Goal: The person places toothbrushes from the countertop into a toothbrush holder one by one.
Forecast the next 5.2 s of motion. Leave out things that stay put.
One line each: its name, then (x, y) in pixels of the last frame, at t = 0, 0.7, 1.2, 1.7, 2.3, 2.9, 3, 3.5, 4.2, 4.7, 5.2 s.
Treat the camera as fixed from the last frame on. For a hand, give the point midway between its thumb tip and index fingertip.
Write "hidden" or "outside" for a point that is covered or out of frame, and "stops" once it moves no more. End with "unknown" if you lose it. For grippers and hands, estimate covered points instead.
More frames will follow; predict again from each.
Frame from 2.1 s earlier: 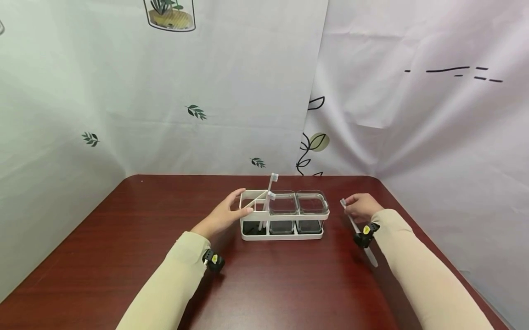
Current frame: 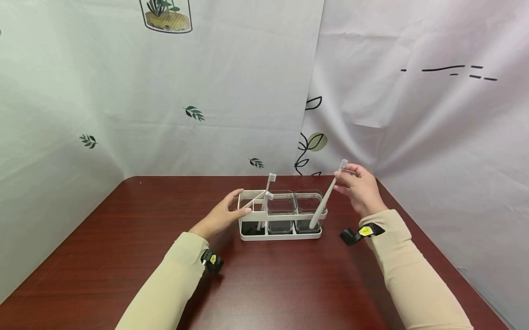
white toothbrush: (327, 195) (314, 180) (306, 175) (296, 173) (282, 179) (272, 187) (272, 188) (265, 199) (263, 203) stops
right hand: (337, 171) (330, 158) (323, 154) (311, 154) (294, 161) (279, 170) (277, 172) (268, 180) (263, 188) stops

